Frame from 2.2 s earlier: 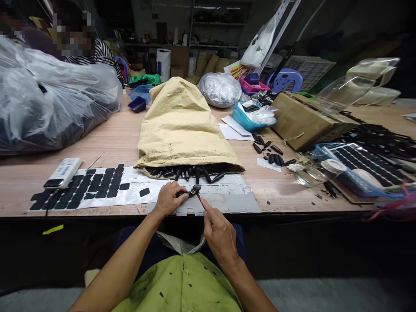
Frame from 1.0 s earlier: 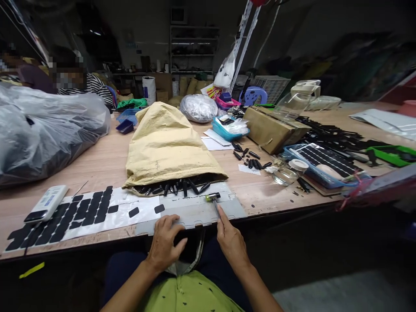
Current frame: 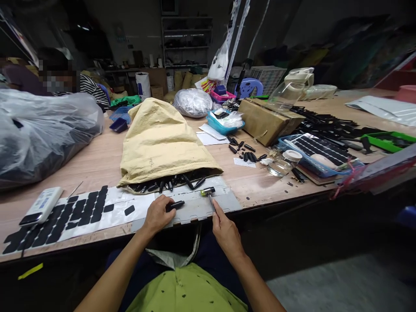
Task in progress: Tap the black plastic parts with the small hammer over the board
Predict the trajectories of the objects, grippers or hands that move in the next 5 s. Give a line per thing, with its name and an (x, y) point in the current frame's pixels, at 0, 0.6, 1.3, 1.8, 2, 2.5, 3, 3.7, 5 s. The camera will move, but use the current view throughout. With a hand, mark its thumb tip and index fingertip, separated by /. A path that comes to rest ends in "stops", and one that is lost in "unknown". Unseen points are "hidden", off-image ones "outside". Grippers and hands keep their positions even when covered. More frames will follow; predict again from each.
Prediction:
small hammer: (212, 204) (196, 211) (190, 214) (205, 208) (202, 210) (202, 210) (202, 209) (201, 209) (180, 221)
black plastic part: (175, 205) (175, 206) (174, 207) (174, 204) (173, 202) (176, 219) hidden hidden hidden
black plastic part: hidden hidden hidden hidden hidden hidden hidden (163, 190) (171, 208)
left hand: (172, 208)/(174, 203) (175, 209)/(175, 205) (175, 209)/(176, 205) (173, 202)/(174, 207) (169, 199)/(170, 210) (178, 221)/(177, 218) (174, 209)/(173, 206) (166, 193)/(164, 191) (171, 211)/(174, 207)
right hand: (215, 214)/(213, 201) (200, 222)/(198, 209) (196, 225)/(190, 212) (213, 221)/(208, 208) (208, 223)/(203, 209) (208, 223)/(203, 208) (208, 222)/(203, 208) (208, 222)/(204, 208) (186, 232)/(180, 217)

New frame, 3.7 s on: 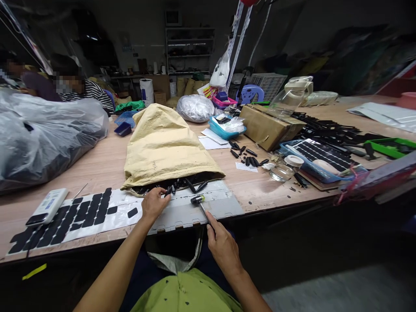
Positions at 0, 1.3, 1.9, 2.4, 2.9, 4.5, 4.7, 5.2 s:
small hammer: (204, 212) (183, 224) hidden hidden (211, 213) (204, 214) (191, 221) (191, 219)
black plastic part: (166, 192) (174, 211) (174, 208) (175, 208) (178, 237) hidden hidden hidden
left hand: (169, 196)/(167, 194) (174, 213)/(177, 210) (175, 209)/(177, 208) (171, 205)/(170, 217) (178, 239)/(179, 234) (179, 213)/(178, 209) stops
right hand: (211, 226)/(206, 212) (189, 235)/(183, 220) unknown

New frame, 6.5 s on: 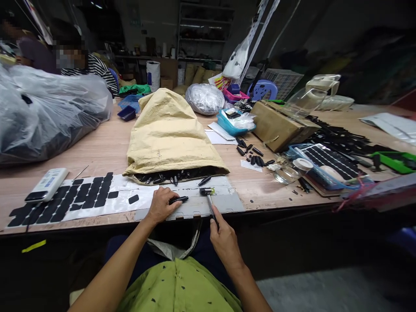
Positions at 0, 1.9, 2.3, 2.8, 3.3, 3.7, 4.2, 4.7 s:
small hammer: (211, 206) (212, 205) (196, 212) (200, 212) (217, 205) stops
black plastic part: hidden (182, 199) (181, 200) (182, 200) (183, 199) (184, 202) (179, 226) hidden
left hand: (180, 201)/(179, 199) (183, 202)/(183, 199) (183, 202)/(184, 198) (183, 202)/(185, 199) (184, 203)/(183, 198) (184, 204)/(185, 199) (180, 227)/(184, 223) (160, 186)/(160, 181)
right hand: (214, 220)/(212, 205) (216, 220)/(215, 207) (200, 230)/(198, 212) (204, 228)/(201, 211) (222, 220)/(219, 206) (219, 221)/(216, 206) stops

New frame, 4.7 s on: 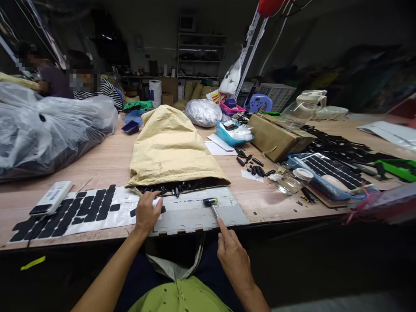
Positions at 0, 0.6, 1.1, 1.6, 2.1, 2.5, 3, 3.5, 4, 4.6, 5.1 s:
small hammer: (216, 217) (217, 216) (216, 218) (187, 225) (193, 225) (226, 213) stops
black plastic part: hidden (170, 212) (181, 211) (181, 210) (180, 211) (181, 212) (182, 212) (181, 213) (182, 237) hidden hidden
left hand: (161, 198)/(161, 193) (167, 215)/(167, 213) (179, 214)/(179, 209) (177, 213)/(178, 211) (178, 214)/(179, 210) (180, 215)/(181, 209) (179, 216)/(181, 210) (179, 216)/(180, 211) (178, 241)/(182, 234) (167, 197)/(164, 195) (167, 202)/(165, 202)
right hand: (223, 235)/(218, 218) (223, 234)/(218, 218) (217, 235)/(217, 219) (192, 244)/(189, 226) (197, 243)/(197, 226) (230, 227)/(227, 215) stops

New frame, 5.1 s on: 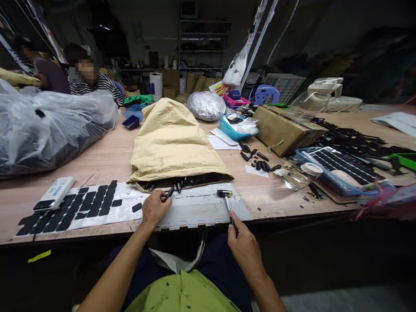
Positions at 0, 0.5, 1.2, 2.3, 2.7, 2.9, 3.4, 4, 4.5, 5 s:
small hammer: (229, 210) (230, 211) (193, 225) (220, 213) (220, 214) (220, 213) (220, 213) (219, 213) (220, 214) (196, 221)
black plastic part: (168, 194) (181, 206) (179, 207) (181, 206) (187, 229) hidden hidden hidden hidden hidden
black plastic part: hidden hidden hidden hidden hidden hidden hidden (163, 197) (181, 206) (180, 208)
left hand: (169, 198)/(167, 198) (180, 209)/(180, 204) (181, 210)/(181, 206) (182, 209)/(181, 207) (187, 231)/(187, 227) (188, 249)/(190, 241) (148, 185)/(147, 183) (164, 200)/(164, 197) (181, 209)/(180, 204) (181, 210)/(181, 207)
right hand: (232, 225)/(230, 211) (230, 227)/(232, 211) (200, 243)/(196, 224) (224, 231)/(223, 217) (224, 231)/(222, 216) (224, 231)/(222, 217) (224, 231)/(221, 216) (224, 231)/(222, 216) (222, 233)/(221, 216) (204, 244)/(199, 223)

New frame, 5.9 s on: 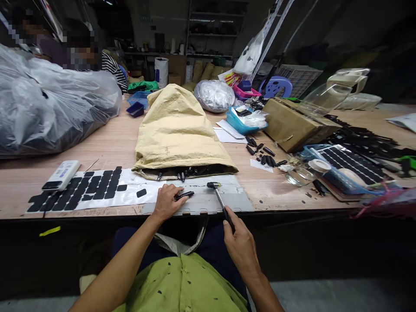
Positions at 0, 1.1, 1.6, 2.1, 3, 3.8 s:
small hammer: (221, 202) (223, 210) (223, 210) (223, 210) (214, 207) (198, 204)
black plastic part: (185, 195) (186, 227) hidden hidden hidden hidden
black plastic part: (159, 176) (159, 176) (159, 176) (158, 176) (184, 196) (183, 196)
left hand: (186, 198)/(184, 191) (183, 230)/(185, 227) (178, 233)/(181, 232) (165, 177)/(162, 178) (185, 199)/(184, 194) (185, 199)/(184, 196)

